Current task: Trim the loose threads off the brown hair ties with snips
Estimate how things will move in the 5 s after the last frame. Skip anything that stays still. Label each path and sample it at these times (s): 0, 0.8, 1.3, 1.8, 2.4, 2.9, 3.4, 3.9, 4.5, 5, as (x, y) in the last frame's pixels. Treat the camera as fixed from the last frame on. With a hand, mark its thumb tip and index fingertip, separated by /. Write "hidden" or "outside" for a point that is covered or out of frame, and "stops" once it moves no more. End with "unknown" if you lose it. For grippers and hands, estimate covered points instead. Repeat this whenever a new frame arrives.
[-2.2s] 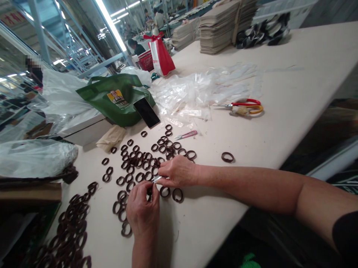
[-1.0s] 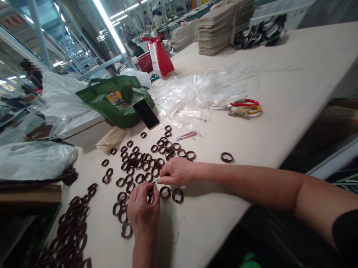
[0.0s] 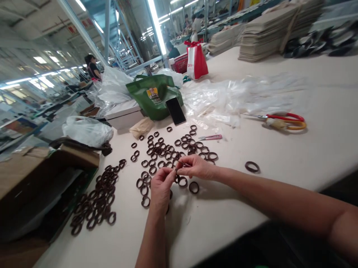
small metal thread snips: (183, 166) (186, 163) (183, 163) (184, 164) (182, 162) (183, 160) (176, 190) (145, 202) (165, 178) (162, 179)
brown hair tie: hidden hidden hidden (140, 183) (163, 171) (158, 173) hidden hidden hidden hidden
left hand: (175, 171)/(174, 175) (174, 172)/(173, 173) (152, 184)/(154, 184) (145, 182)/(145, 178) (159, 169)/(158, 172) (163, 170)/(161, 164) (106, 202)/(96, 196) (116, 185)/(114, 176) (120, 178)/(118, 170) (114, 176)/(117, 171)
right hand: (175, 172)/(176, 172) (183, 164)/(183, 164) (184, 164)/(182, 164) (184, 165)/(182, 165) (177, 165)/(174, 163) (178, 162)/(177, 162) (173, 193)/(166, 195) (149, 201)/(146, 204) (164, 178)/(161, 180) (164, 179)/(161, 180)

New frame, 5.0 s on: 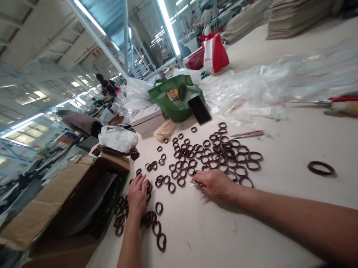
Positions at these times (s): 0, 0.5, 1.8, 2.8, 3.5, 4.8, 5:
small metal thread snips: (196, 184) (195, 184) (197, 182) (198, 181) (197, 180) (200, 180) (201, 176)
brown hair tie: hidden hidden (154, 171) (169, 188) hidden hidden hidden
left hand: (146, 181)/(147, 175) (154, 180)/(154, 174) (155, 170)/(153, 167) (171, 184)/(175, 186) (145, 204)/(147, 197) (191, 187)/(188, 184) (192, 190)/(188, 189)

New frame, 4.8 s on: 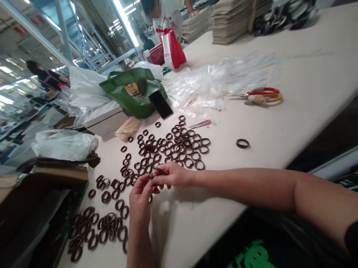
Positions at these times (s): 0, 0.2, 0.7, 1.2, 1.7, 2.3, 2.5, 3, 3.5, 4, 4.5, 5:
small metal thread snips: (159, 171) (160, 167) (160, 161) (159, 169) (158, 175) (157, 176) (156, 176) (156, 178) (157, 175) (159, 170) (159, 185) (157, 185)
brown hair tie: (152, 178) (154, 181) (147, 178) (146, 183) (148, 182) (149, 179) (149, 180) (150, 180) (149, 179) (156, 171) (160, 200) (172, 197)
left hand: (152, 180)/(151, 178) (152, 183)/(151, 182) (146, 182)/(143, 182) (141, 182)/(139, 183) (143, 180)/(143, 182) (148, 181)/(146, 183) (149, 180)/(147, 183) (148, 181)/(146, 183) (146, 181)/(144, 183) (162, 174)/(158, 166) (156, 200)/(154, 188) unknown
right hand: (151, 181)/(157, 182) (151, 173)/(157, 179) (157, 157)/(158, 170) (155, 175)/(163, 170) (154, 180)/(163, 175) (155, 182)/(164, 175) (155, 182)/(164, 175) (154, 183)/(163, 175) (155, 178)/(164, 172) (157, 173)/(161, 171) (156, 192)/(161, 189) (156, 191)/(159, 188)

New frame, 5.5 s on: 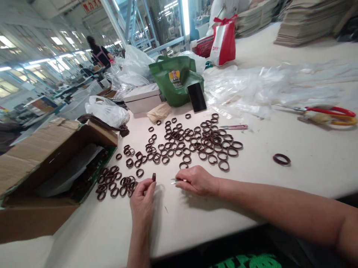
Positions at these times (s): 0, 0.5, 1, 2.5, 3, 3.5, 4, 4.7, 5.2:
small metal thread snips: (177, 181) (178, 172) (177, 175) (185, 185) (183, 162) stops
brown hair tie: (154, 178) (162, 170) (168, 172) (185, 166) hidden hidden hidden hidden hidden
left hand: (153, 183)/(153, 183) (164, 176)/(160, 178) (169, 177)/(163, 180) (174, 168)/(173, 166) (140, 171)/(139, 169) (139, 164)/(139, 166) (140, 152)/(139, 149) (147, 151)/(144, 143) (142, 155)/(143, 150)
right hand: (175, 185)/(180, 185) (176, 176)/(182, 175) (175, 178)/(183, 175) (183, 192)/(181, 189) (182, 165)/(189, 165) stops

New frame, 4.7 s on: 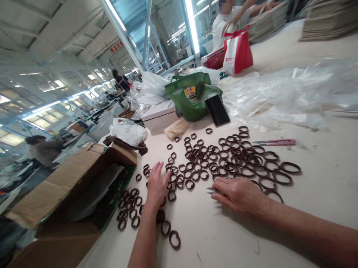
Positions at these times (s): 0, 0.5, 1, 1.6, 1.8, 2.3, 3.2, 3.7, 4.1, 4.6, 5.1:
small metal thread snips: (212, 191) (213, 191) (213, 191) (215, 187) (217, 191) (218, 182) (213, 185) (212, 188) (212, 189) (213, 190) (211, 186)
brown hair tie: hidden hidden hidden (169, 186) (200, 189) (212, 188) (195, 185) (201, 189) (204, 192) (202, 192) (202, 187)
left hand: (168, 173)/(164, 164) (163, 179)/(163, 172) (150, 191)/(154, 187) (170, 182)/(169, 185) (198, 185)/(195, 187) (214, 194)/(206, 191) (188, 186)/(191, 187) (200, 188)/(196, 189) (204, 189)/(197, 190) (201, 187)/(199, 190) (203, 188)/(196, 189)
right hand: (213, 194)/(220, 195) (213, 193)/(220, 195) (213, 194)/(220, 195) (212, 193)/(212, 190) (211, 202)/(210, 191) (214, 187)/(210, 187) (212, 190)/(218, 186) (212, 193)/(218, 190) (212, 193)/(220, 191) (212, 192)/(220, 192) (211, 189)/(219, 190)

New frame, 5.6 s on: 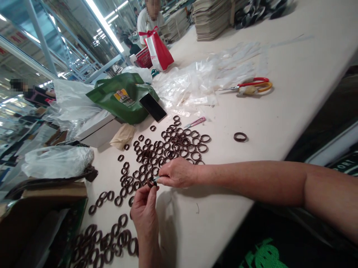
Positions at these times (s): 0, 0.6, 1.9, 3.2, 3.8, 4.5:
small metal thread snips: (157, 179) (159, 181) (159, 173) (163, 159) (165, 185) (164, 174)
left hand: (154, 188)/(150, 188) (155, 188)/(151, 190) (152, 189)/(148, 191) (123, 210)/(124, 206) (132, 261)/(130, 256) (133, 215)/(136, 214)
right hand: (156, 181)/(166, 180) (158, 184)/(165, 181) (156, 177)/(164, 181) (157, 166)/(163, 163) (166, 189)/(165, 189) (165, 176)/(168, 177)

